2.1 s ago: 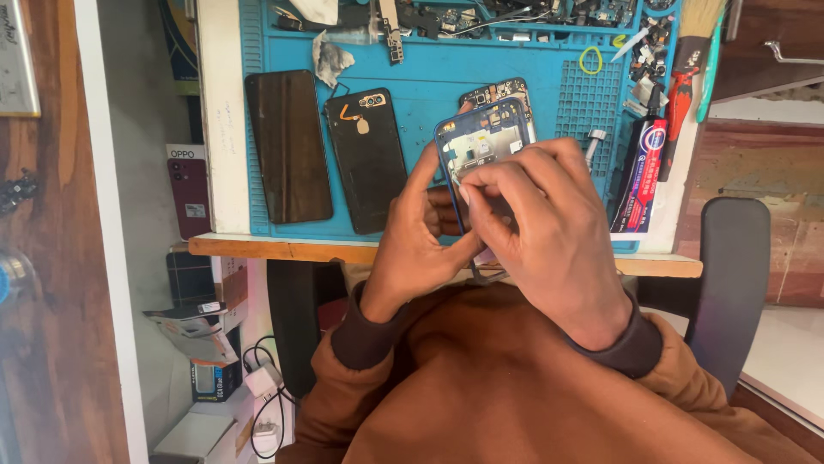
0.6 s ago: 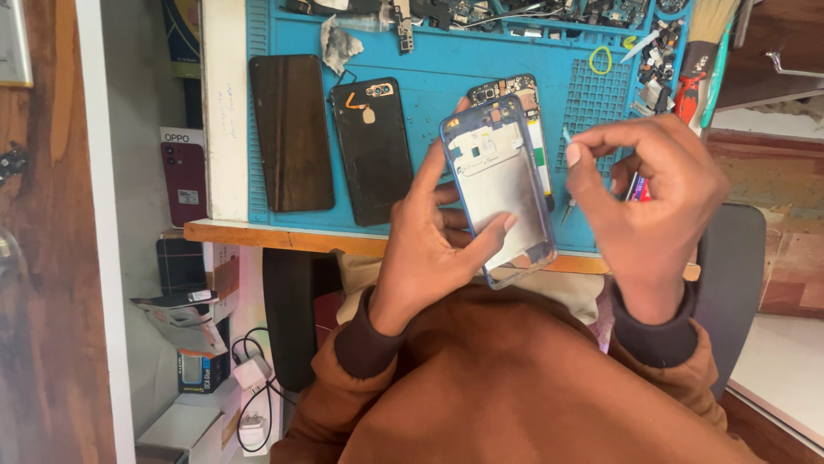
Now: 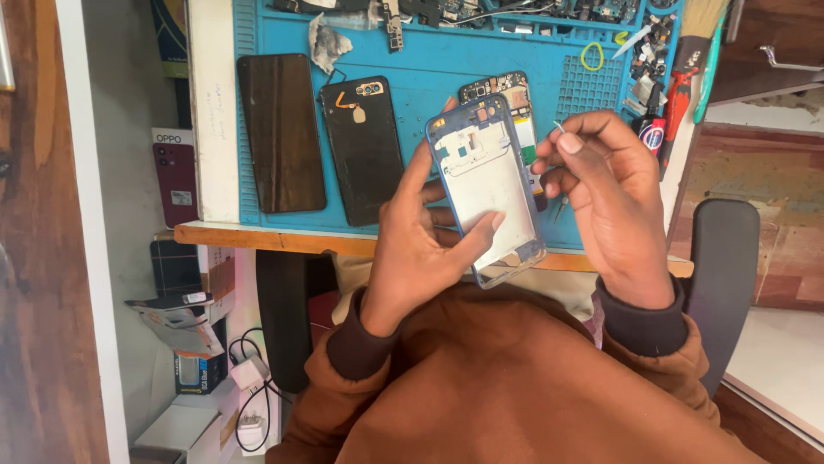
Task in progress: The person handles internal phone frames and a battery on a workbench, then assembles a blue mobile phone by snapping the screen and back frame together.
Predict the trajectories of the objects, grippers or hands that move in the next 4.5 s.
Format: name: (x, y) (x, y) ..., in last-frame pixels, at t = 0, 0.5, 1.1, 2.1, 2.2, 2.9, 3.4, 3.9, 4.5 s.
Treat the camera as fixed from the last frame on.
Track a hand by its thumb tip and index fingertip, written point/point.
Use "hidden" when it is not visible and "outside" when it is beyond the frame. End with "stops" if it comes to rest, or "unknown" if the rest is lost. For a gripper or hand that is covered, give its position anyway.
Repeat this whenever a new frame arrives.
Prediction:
blue phone housing frame: (487, 189) (498, 192) (491, 182) (496, 178) (497, 179) (511, 181) (504, 180) (504, 185) (475, 186)
tiny blue side button: (559, 126) (542, 133) (560, 130) (535, 159) (537, 156) hidden hidden hidden hidden
left hand: (498, 215)/(448, 108) (499, 225)/(455, 112) (499, 216)/(428, 100) (503, 206)/(425, 105) (503, 208)/(425, 107) (511, 211)/(462, 150) (503, 207)/(448, 139) (503, 209)/(447, 135) (476, 198)/(398, 106)
right hand: (569, 143)/(561, 142) (554, 147)/(545, 148) (569, 148)/(558, 146) (545, 168)/(555, 169) (544, 166)/(555, 171) (544, 163)/(564, 189) (536, 175)/(554, 164) (532, 163)/(539, 135) (507, 192)/(521, 164)

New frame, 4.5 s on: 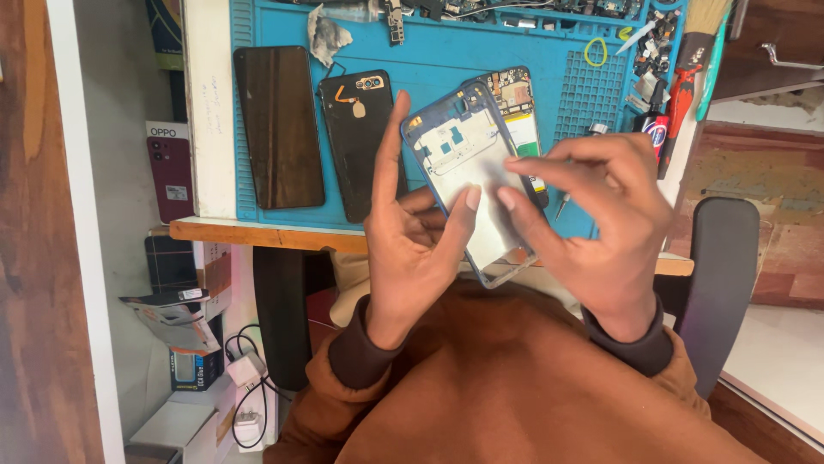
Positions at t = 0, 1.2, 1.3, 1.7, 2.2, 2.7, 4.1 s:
blue phone housing frame: (474, 182) (498, 164) (499, 164) (504, 163) (497, 169) (503, 168) (488, 162)
left hand: (474, 193)/(394, 99) (475, 205)/(411, 106) (480, 209)/(414, 109) (483, 212)/(418, 105) (485, 214)/(419, 105) (480, 214)/(428, 100) (479, 202)/(409, 101)
right hand: (506, 188)/(520, 159) (467, 182)/(476, 168) (469, 181)/(477, 169) (474, 181)/(483, 172) (485, 183)/(472, 166) (480, 183)/(480, 164) (541, 177)/(529, 151)

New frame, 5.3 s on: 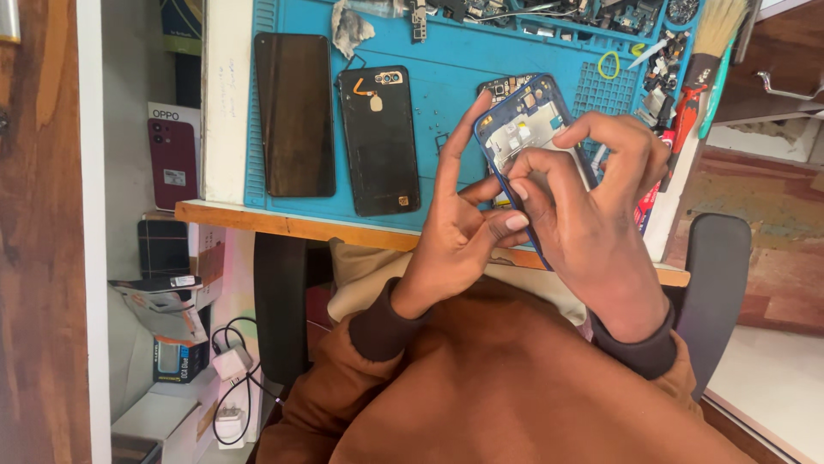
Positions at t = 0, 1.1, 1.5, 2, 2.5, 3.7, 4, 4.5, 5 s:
left hand: (524, 211)/(476, 103) (528, 221)/(487, 109) (526, 219)/(485, 109) (521, 217)/(476, 117) (518, 224)/(488, 114) (507, 209)/(464, 105) stops
right hand: (516, 176)/(521, 174) (523, 198)/(524, 184) (520, 196)/(523, 185) (515, 197)/(526, 183) (518, 190)/(525, 183) (517, 193)/(511, 177) (504, 185)/(514, 172) (502, 182)/(514, 175) (497, 179)/(515, 176)

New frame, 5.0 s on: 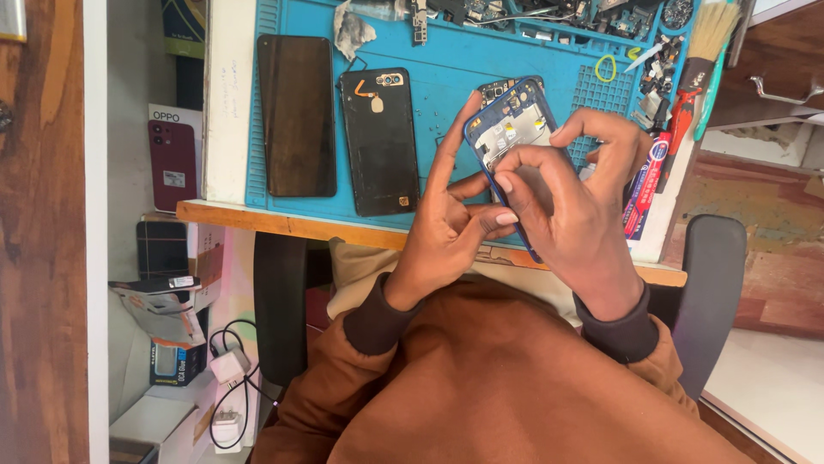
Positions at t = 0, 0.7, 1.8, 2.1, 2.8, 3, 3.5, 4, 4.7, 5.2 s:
blue phone housing frame: (524, 168) (526, 167) (510, 187) (506, 209) (555, 212) (585, 229) (609, 250) (604, 252) (586, 247) (574, 241)
left hand: (508, 206)/(466, 105) (504, 207)/(463, 106) (437, 146)/(436, 83) (489, 180)/(491, 140) (498, 165)/(500, 125) (514, 187)/(521, 129) (540, 203)/(559, 170) (543, 200)/(558, 178) (551, 198)/(541, 180) (540, 198)/(537, 175)
right hand: (496, 178)/(513, 175) (512, 188)/(510, 181) (563, 174)/(549, 157) (547, 182)/(531, 167) (617, 305)/(646, 123) (644, 319)/(679, 123) (665, 346)/(732, 136) (651, 346)/(731, 144) (634, 335)/(699, 140) (635, 323)/(683, 130)

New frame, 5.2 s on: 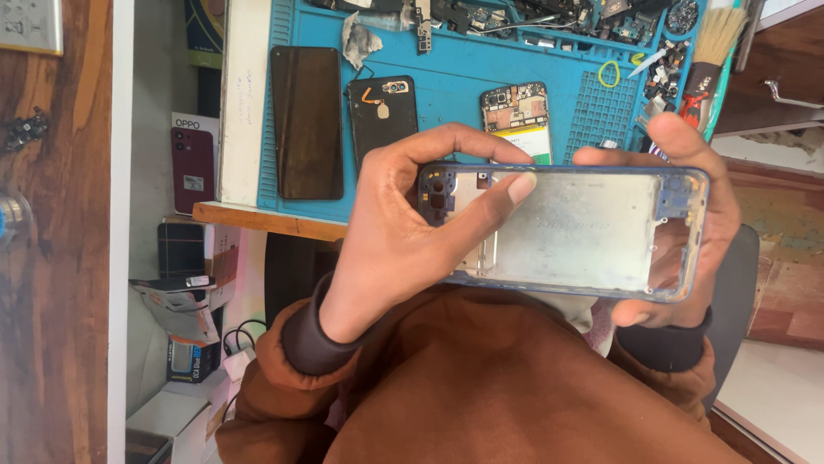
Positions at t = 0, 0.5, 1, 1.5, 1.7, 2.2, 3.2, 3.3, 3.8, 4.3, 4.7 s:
blue phone housing frame: (560, 231) (545, 185) (483, 151) (408, 150) (407, 147) (439, 158) (491, 173) (492, 172) (493, 176) (487, 174) (485, 174)
phone screen assembly with battery: (518, 133) (518, 133) (518, 133) (518, 133) (518, 133) (550, 129) (483, 169) (481, 168) (477, 172) (467, 170) (467, 170)
left hand: (524, 187)/(522, 166) (375, 150)/(472, 115) (365, 186)/(436, 101) (324, 171)/(375, 93) (319, 171)/(376, 92) (342, 156)/(423, 94) (405, 158)/(487, 130) (405, 156)/(492, 125) (407, 152)/(495, 119) (492, 174)/(498, 126) (492, 171)/(501, 125)
right hand: (621, 310)/(670, 121) (604, 262)/(634, 128) (507, 234)/(568, 130) (515, 216)/(553, 117) (531, 176)/(581, 117) (551, 167)/(571, 131) (530, 192)/(527, 152) (529, 191)/(526, 152) (521, 194)/(533, 152) (514, 191)/(525, 145) (512, 189)/(523, 149)

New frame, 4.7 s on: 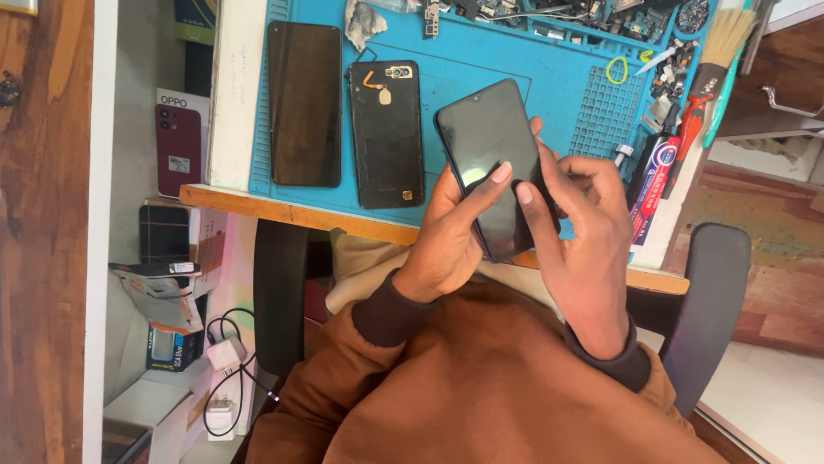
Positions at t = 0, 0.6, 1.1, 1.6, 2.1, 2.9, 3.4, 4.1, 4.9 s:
blue phone housing frame: (496, 171) (496, 170) (498, 171) (494, 172) (491, 173) (481, 177) (491, 182) (515, 202) (531, 214)
phone screen assembly with battery: (496, 170) (495, 167) (498, 170) (494, 171) (492, 173) (483, 177) (494, 183) (520, 204) (541, 224)
left hand: (504, 169)/(514, 121) (454, 146)/(472, 88) (407, 144)/(471, 91) (421, 142)/(475, 90) (508, 177)/(476, 98) (456, 169)/(474, 143) (476, 170)/(490, 175) (500, 201)/(508, 168) (523, 238)/(522, 197)
right hand: (522, 189)/(537, 147) (526, 188)/(544, 145) (541, 185)/(540, 145) (534, 186)/(547, 152) (528, 193)/(536, 154) (522, 206)/(530, 173) (529, 201)/(533, 178) (570, 175)/(560, 168) (548, 186)/(544, 174)

